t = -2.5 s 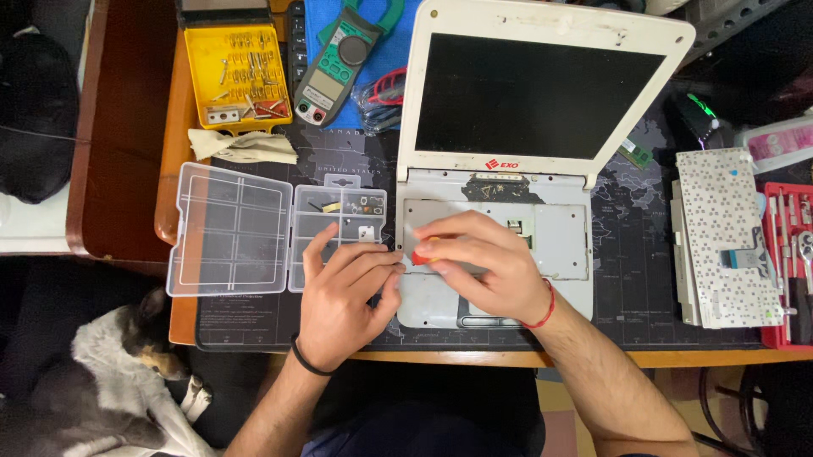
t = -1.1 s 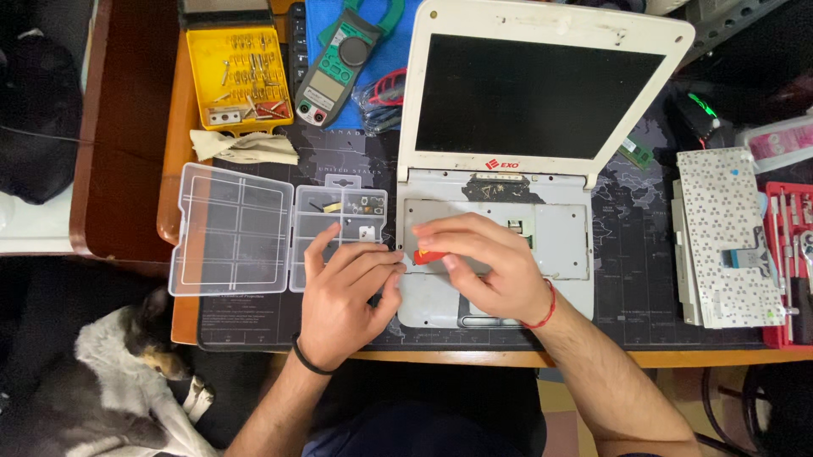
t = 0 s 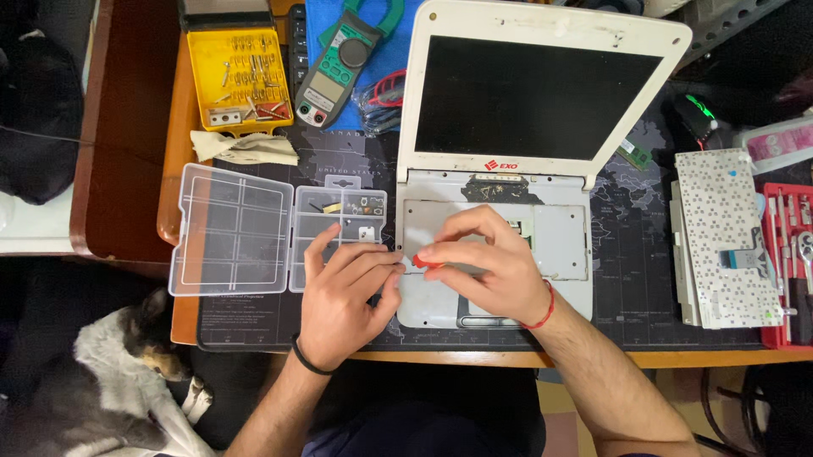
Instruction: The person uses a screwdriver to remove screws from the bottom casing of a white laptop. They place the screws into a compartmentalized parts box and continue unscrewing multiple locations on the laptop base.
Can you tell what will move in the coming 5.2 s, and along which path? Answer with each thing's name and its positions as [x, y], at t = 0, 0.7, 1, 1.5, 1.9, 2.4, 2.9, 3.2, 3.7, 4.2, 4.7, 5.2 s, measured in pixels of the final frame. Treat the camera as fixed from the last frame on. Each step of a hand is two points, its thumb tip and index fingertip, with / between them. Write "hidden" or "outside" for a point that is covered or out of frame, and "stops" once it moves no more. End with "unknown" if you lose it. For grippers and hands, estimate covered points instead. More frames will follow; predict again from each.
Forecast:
right hand: [427, 267]/[425, 254] [426, 270]/[425, 246] [439, 263]/[413, 246] [431, 264]/[423, 249] [429, 265]/[420, 251] [438, 252]/[417, 235] [437, 254]/[425, 238] [438, 252]/[424, 236] [437, 253]/[423, 236] [436, 255]/[422, 243] [432, 264]/[421, 254] [431, 275]/[421, 257]

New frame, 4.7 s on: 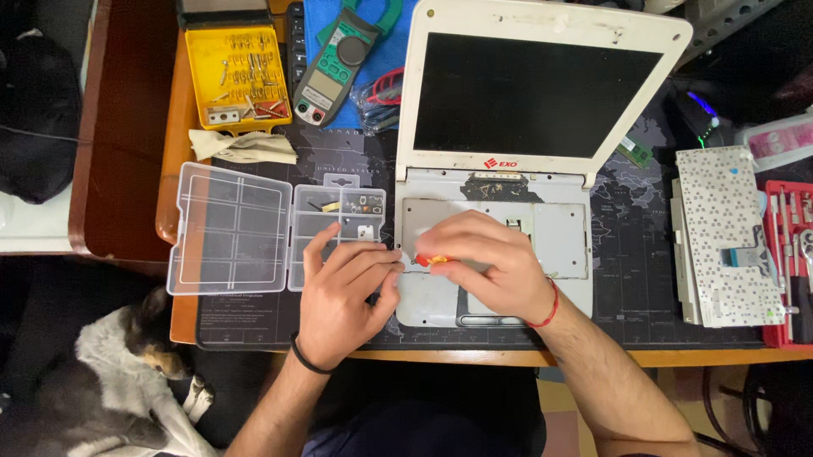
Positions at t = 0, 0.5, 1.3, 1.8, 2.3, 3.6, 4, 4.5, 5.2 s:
red and yellow screwdriver: [429, 259] [423, 265] [428, 258] [428, 258] [429, 254] [432, 239] [437, 251] [429, 253] [435, 250]
right hand: [431, 263]/[420, 252] [430, 274]/[420, 256] [423, 272]/[423, 248] [431, 258]/[427, 248] [436, 254]/[418, 244] [442, 247]/[428, 247] [428, 265]/[456, 253] [441, 255]/[422, 242] [432, 249]/[430, 238]

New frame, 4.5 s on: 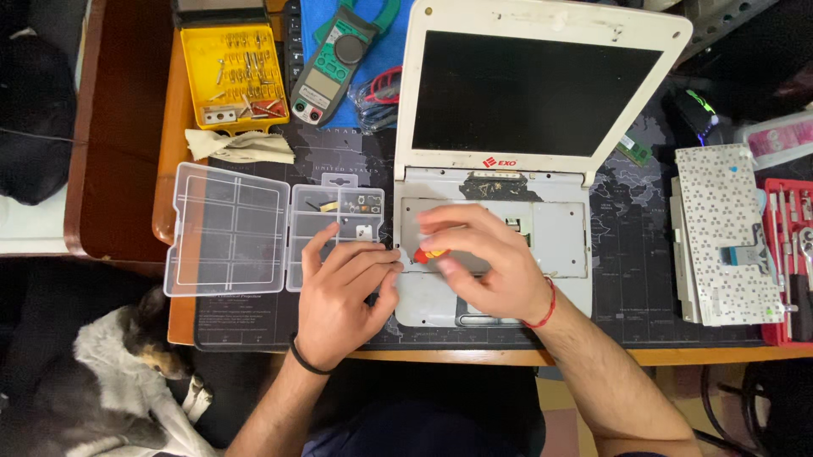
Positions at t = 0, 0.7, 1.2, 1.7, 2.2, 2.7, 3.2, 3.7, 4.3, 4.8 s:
red and yellow screwdriver: [428, 254] [434, 250] [427, 252] [430, 257] [428, 253] [418, 252] [417, 257] [414, 263] [414, 259] [405, 258]
left hand: [394, 269]/[400, 272] [395, 270]/[401, 272] [396, 271]/[400, 273] [395, 271]/[401, 273] [393, 270]/[401, 268] [419, 260]/[438, 237] [430, 256]/[458, 241] [411, 268]/[445, 252] [430, 259]/[457, 230] [414, 261]/[438, 222]
right hand: [440, 255]/[421, 243] [432, 249]/[429, 239] [432, 257]/[425, 243] [437, 258]/[422, 249] [425, 265]/[425, 207] [436, 262]/[450, 227] [474, 236]/[460, 232] [472, 229]/[461, 225] stops

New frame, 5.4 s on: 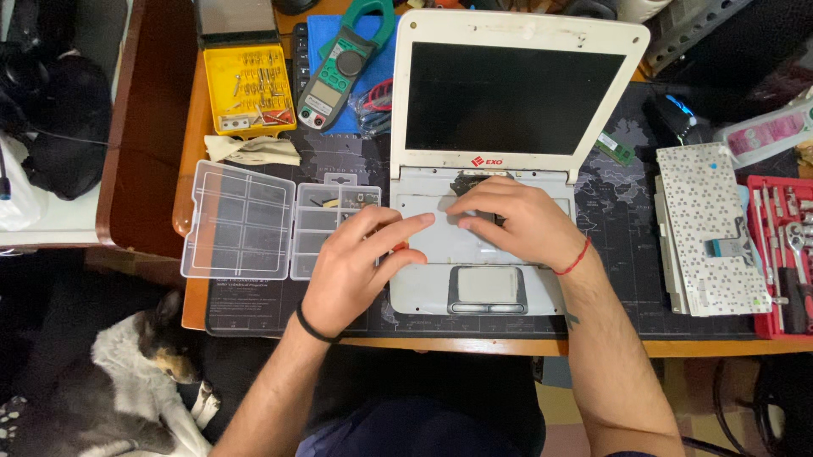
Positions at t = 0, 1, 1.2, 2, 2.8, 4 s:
red and yellow screwdriver: [399, 248] [408, 247] [411, 245] [396, 238] [408, 244] [441, 212]
left hand: [418, 249]/[429, 215] [406, 246]/[439, 217] [421, 252]/[431, 222] [429, 249]/[414, 214] [434, 260]/[419, 227] [406, 270]/[401, 262]
right hand: [460, 220]/[450, 217] [461, 222]/[452, 218] [460, 222]/[452, 217] [461, 220]/[451, 215] [427, 261]/[420, 228] [439, 225]/[442, 179]

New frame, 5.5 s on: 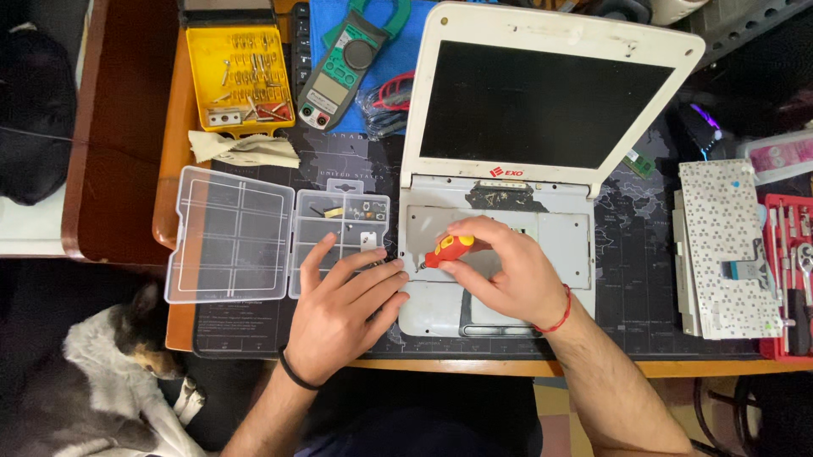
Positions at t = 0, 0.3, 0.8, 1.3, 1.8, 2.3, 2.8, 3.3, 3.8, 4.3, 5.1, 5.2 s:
red and yellow screwdriver: [446, 249] [444, 250] [444, 249] [445, 250] [445, 251] [445, 251] [444, 252] [428, 274] [420, 268] [431, 258] [429, 264] [431, 265]
right hand: [449, 264]/[450, 229] [449, 264]/[450, 231] [447, 265]/[451, 229] [448, 265]/[450, 231] [449, 264]/[450, 231] [448, 264]/[450, 231] [448, 263]/[448, 232] [424, 289]/[420, 267] [433, 278]/[413, 277] [443, 272]/[411, 273] [441, 262]/[422, 247] [449, 261]/[414, 245]

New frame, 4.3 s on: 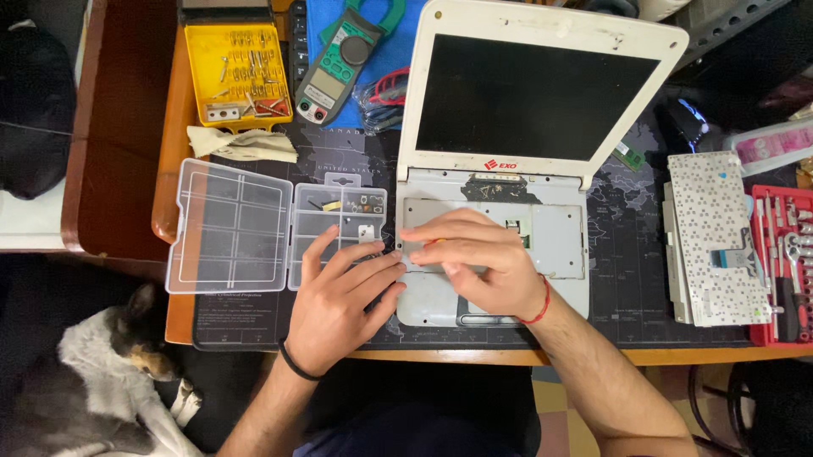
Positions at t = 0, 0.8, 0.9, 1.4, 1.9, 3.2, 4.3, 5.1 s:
right hand: [441, 258]/[410, 260] [439, 250]/[420, 235] [447, 249]/[412, 233] [447, 266]/[413, 249] [432, 261]/[419, 251] [446, 244]/[414, 230] [445, 248]/[414, 231] [430, 255]/[420, 233]

